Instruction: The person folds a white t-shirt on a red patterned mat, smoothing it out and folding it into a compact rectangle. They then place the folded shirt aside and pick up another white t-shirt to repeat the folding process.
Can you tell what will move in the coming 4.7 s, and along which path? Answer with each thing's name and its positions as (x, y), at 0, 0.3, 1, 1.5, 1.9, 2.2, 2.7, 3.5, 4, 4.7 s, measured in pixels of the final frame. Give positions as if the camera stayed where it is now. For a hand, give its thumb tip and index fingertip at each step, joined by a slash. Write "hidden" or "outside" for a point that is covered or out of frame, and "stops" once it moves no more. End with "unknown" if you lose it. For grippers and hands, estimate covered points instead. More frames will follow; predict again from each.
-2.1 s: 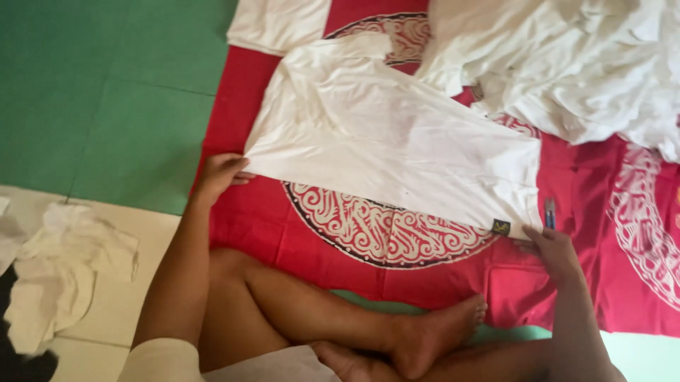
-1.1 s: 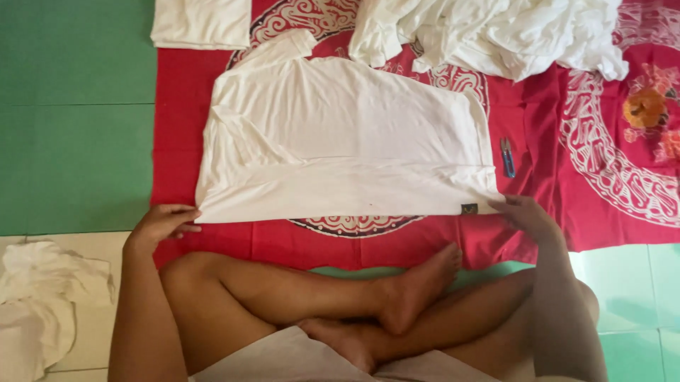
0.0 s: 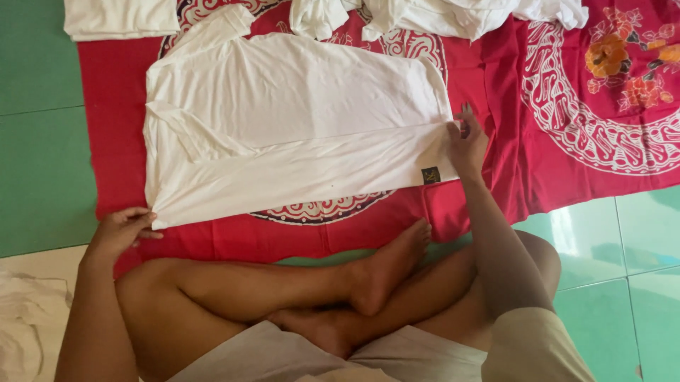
white t-shirt with black hem label: (295, 125) (299, 125) (301, 124) (280, 124) (269, 128) (275, 128) (253, 130) (272, 122) (271, 120) (283, 134)
left hand: (156, 214)/(155, 214) (216, 184)/(202, 177) (325, 196)/(311, 144) (171, 204)/(160, 200) (166, 207)/(152, 203) (151, 177)/(173, 176) (116, 167)/(175, 171) (139, 163)/(178, 173) (180, 189)/(154, 172) (221, 206)/(209, 165)
right hand: (450, 125)/(454, 119) (425, 143)/(429, 132) (411, 192)/(434, 131) (313, 181)/(298, 160) (208, 159)/(193, 147) (231, 96)/(233, 94) (201, 151)/(187, 150) (177, 201)/(167, 195) (234, 183)/(245, 167) (348, 174)/(359, 136)

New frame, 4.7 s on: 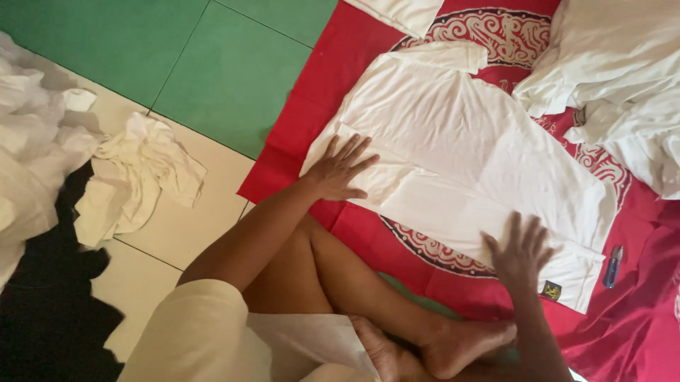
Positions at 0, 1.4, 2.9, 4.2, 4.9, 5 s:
white t-shirt with black hem label: (459, 170) (464, 159) (464, 166) (477, 183) (464, 212) (462, 207)
left hand: (367, 193)/(379, 155) (346, 132)/(351, 128) (319, 162)/(297, 157) (313, 161)/(307, 160) (296, 213)/(281, 216) (295, 217)/(278, 215)
right hand: (484, 237)/(519, 213) (567, 251)/(573, 241) (565, 287)/(581, 295) (612, 310)/(623, 308) (587, 340)/(592, 339) (577, 338)/(581, 336)

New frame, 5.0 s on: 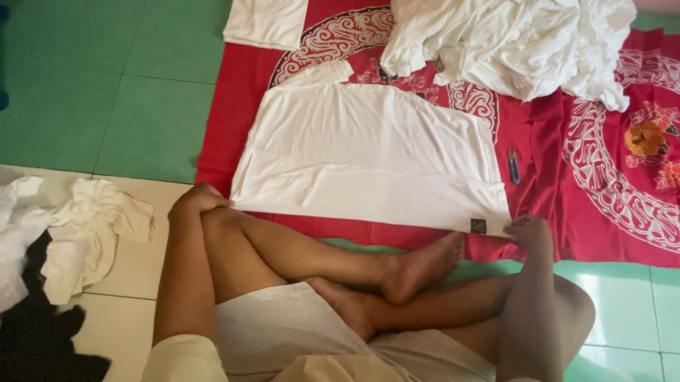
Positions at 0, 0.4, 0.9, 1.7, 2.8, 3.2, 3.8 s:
white t-shirt with black hem label: (363, 153) (369, 151) (370, 149) (370, 150) (370, 145) (371, 136) (347, 130)
left hand: (232, 206)/(214, 206) (215, 165)/(217, 169) (266, 108)/(256, 102) (262, 103)/(261, 103) (262, 104)/(258, 99) (289, 104)/(284, 98) (282, 100)/(276, 89)
right hand: (506, 229)/(511, 227) (502, 212)/(517, 209) (476, 138)/(486, 122) (463, 118)/(470, 119) (507, 79)/(514, 74) (351, 83)/(347, 75) (308, 46)/(308, 44)

